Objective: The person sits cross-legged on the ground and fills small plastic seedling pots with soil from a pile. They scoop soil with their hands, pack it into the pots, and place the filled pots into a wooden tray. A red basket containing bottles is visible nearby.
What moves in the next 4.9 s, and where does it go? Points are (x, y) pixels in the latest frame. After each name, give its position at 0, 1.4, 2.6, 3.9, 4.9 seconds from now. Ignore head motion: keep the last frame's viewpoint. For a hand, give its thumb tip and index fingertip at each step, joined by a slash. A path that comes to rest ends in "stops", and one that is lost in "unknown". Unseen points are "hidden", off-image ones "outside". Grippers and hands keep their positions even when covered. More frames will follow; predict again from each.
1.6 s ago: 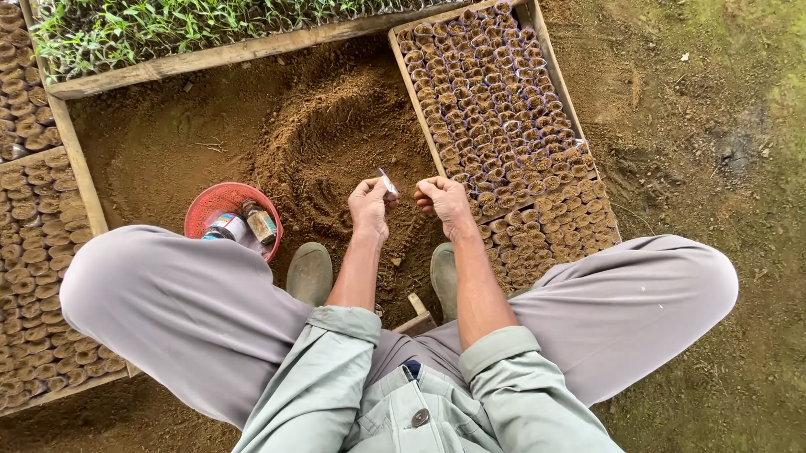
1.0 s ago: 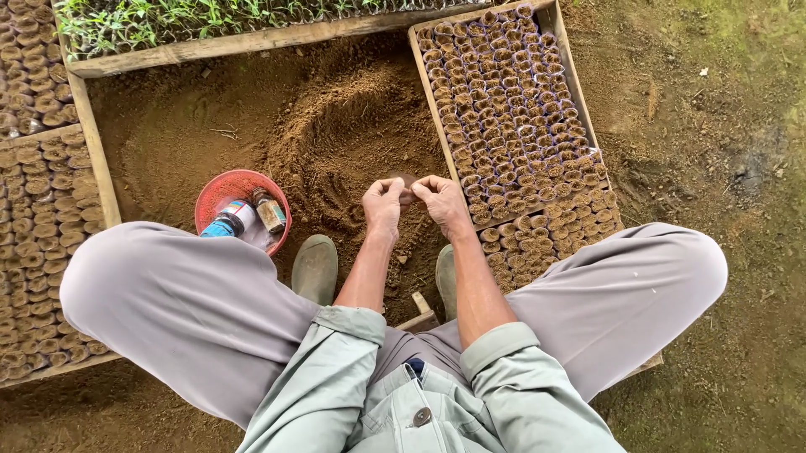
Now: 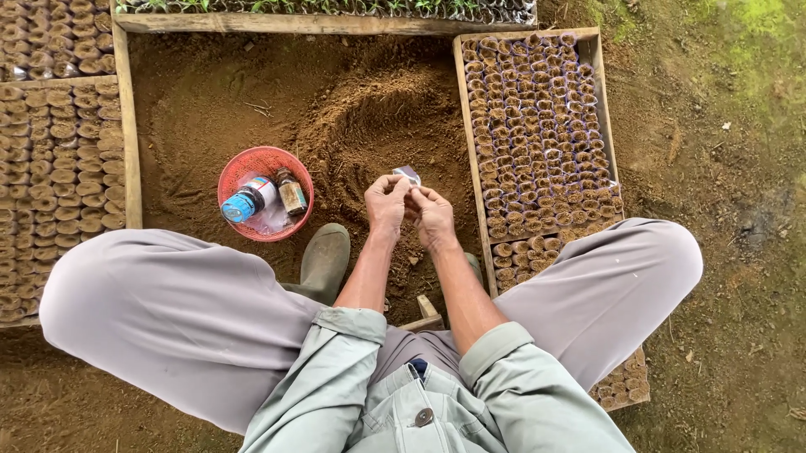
small clear plastic seedling bag: (408, 177) (385, 197) stops
left hand: (404, 181)/(403, 178) (378, 192)/(379, 175) (378, 193)/(377, 180) (387, 196)/(387, 198) (397, 204)/(391, 190)
right hand: (414, 186)/(413, 186) (393, 188)/(393, 198) (391, 195)/(391, 199) (398, 188)/(396, 196) (396, 191)/(394, 201)

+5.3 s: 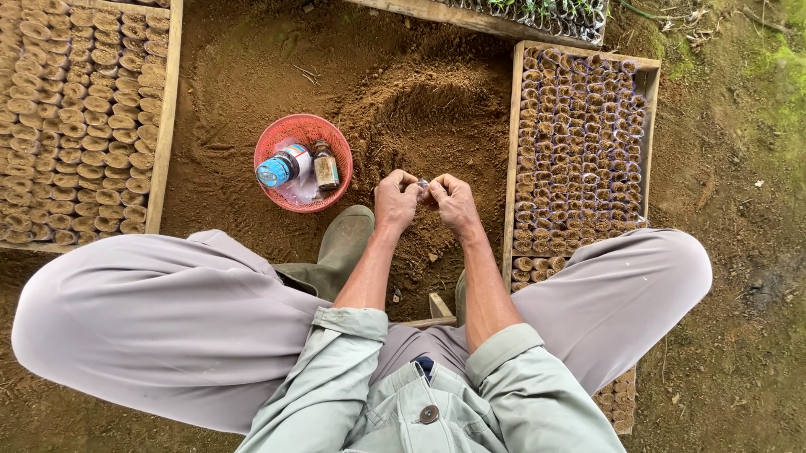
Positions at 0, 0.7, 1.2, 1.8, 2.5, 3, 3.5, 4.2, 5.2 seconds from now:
small clear plastic seedling bag: (422, 189) (407, 181) (399, 165) (401, 171) (430, 175) (436, 176) (443, 180) (436, 178) (430, 182)
left hand: (415, 189)/(420, 185) (399, 183)/(403, 185) (393, 171)/(393, 171) (395, 174)/(396, 173) (424, 179)/(426, 181) (433, 181)/(435, 180) (436, 183)/(438, 182) (415, 174)/(419, 176) (421, 171)/(418, 168)
right hand: (429, 180)/(424, 190) (428, 175)/(425, 181) (393, 169)/(402, 142) (413, 208)/(406, 203) (446, 172)/(439, 167) (446, 170)/(442, 168) (455, 176)/(456, 169) (442, 176)/(442, 174) (424, 191)/(435, 191)

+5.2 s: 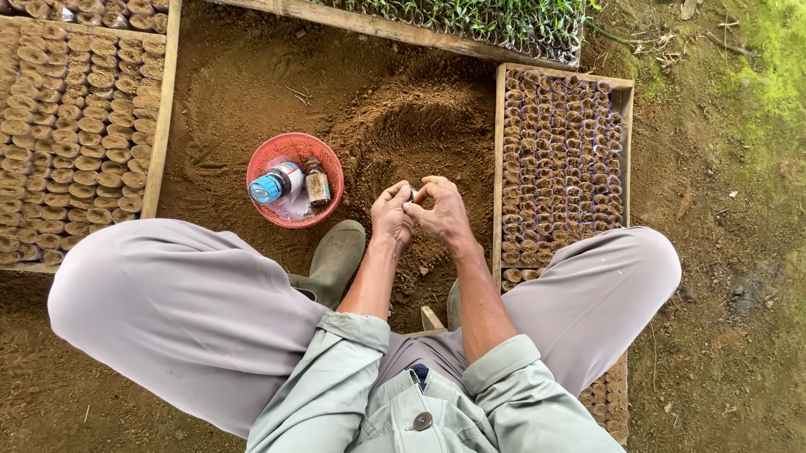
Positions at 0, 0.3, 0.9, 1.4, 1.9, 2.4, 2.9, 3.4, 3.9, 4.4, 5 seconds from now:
small clear plastic seedling bag: (412, 196) (409, 200) (414, 198) (404, 198) (384, 204) (372, 199) (376, 198) (376, 190) (394, 187) (406, 190) (409, 196)
left hand: (403, 186)/(401, 184) (398, 187)/(400, 184) (405, 187)/(411, 191) (398, 187)/(402, 185) (370, 191)/(380, 183) (359, 187)/(367, 180) (363, 186)/(369, 178) (361, 181)/(369, 172) (379, 173)/(385, 165) (391, 175)/(394, 170) (397, 180)/(399, 175)
right hand: (406, 205)/(417, 204) (418, 192)/(418, 204) (418, 193)/(418, 201) (405, 206)/(406, 203) (411, 190)/(413, 187) (376, 168)/(373, 165) (365, 159)/(381, 139) (378, 192)/(384, 184) (433, 163)/(428, 165) (428, 175)/(424, 177) (423, 178)/(420, 180)

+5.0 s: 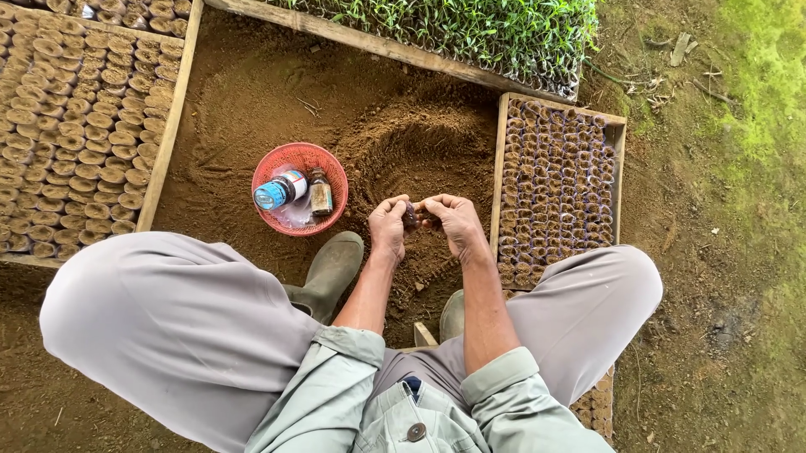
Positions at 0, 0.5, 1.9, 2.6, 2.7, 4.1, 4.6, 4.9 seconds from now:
left hand: (399, 201)/(401, 195) (406, 204)/(408, 197) (405, 205)/(410, 199) (411, 201)/(416, 196) (412, 200)/(417, 197) (402, 195)/(405, 189) (410, 194)/(413, 191) (388, 201)/(391, 198)
right hand: (427, 200)/(423, 202) (427, 203)/(423, 202) (424, 225)/(423, 215) (434, 208)/(437, 211) (431, 210)/(437, 210) (412, 219)/(413, 216) (411, 216)/(411, 215) (420, 206)/(419, 204)

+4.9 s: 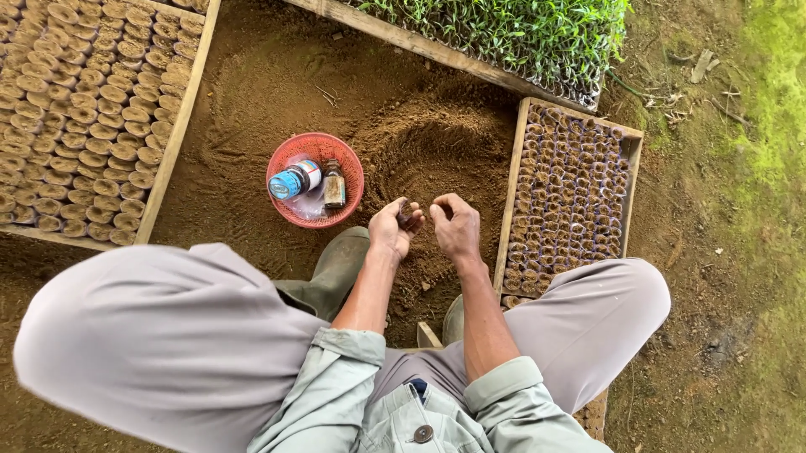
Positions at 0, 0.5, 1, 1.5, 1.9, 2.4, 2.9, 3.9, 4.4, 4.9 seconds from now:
small clear plastic seedling bag: (405, 214) (378, 212) (380, 210) (394, 206) (409, 205) (417, 209) (425, 214) (430, 218) (431, 218) (435, 212)
left hand: (399, 200)/(401, 198) (367, 199)/(374, 195) (366, 197)/(375, 190) (380, 193)/(389, 187) (395, 189)/(405, 183) (407, 192)/(415, 186) (418, 197)/(424, 192) (422, 199)/(429, 194) (424, 201)/(427, 196) (424, 200)/(430, 202)
right hand: (433, 209)/(432, 207) (387, 192)/(389, 170) (380, 219)/(377, 200) (414, 221)/(414, 215) (430, 199)/(428, 191) (431, 212)/(422, 201) (439, 215)/(426, 201) (432, 223)/(433, 218) (431, 224)/(434, 218) (451, 201)/(458, 191)

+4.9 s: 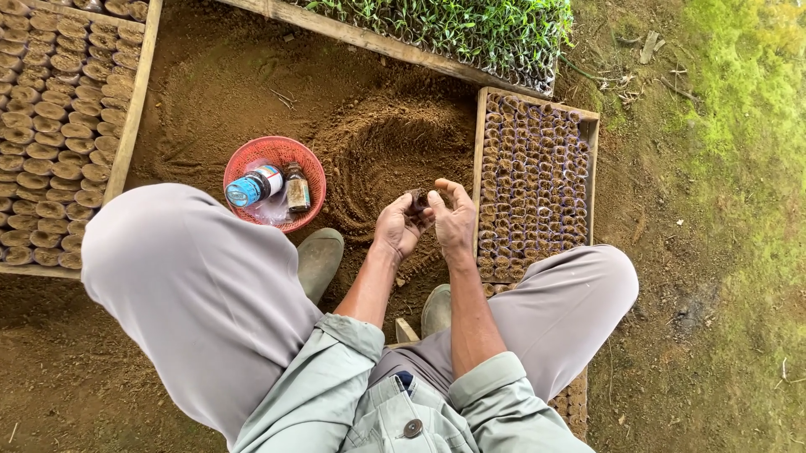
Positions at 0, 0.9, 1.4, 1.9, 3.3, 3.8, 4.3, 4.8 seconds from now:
small clear plastic seedling bag: (418, 204) (413, 202) (388, 194) (379, 199) (419, 203) (426, 203) (440, 208) (442, 207)
left hand: (406, 193)/(412, 194) (405, 188)/(417, 184) (369, 174)/(387, 171) (361, 182)/(380, 179) (407, 184)/(423, 183) (414, 189)/(427, 187) (426, 193)/(440, 187) (430, 189)/(448, 190)
right hand: (432, 192)/(439, 181) (417, 192)/(423, 178) (426, 184)/(425, 189) (389, 237)/(389, 233) (425, 188)/(430, 177) (431, 189)/(436, 177) (450, 192)/(454, 183) (451, 193)/(456, 185)

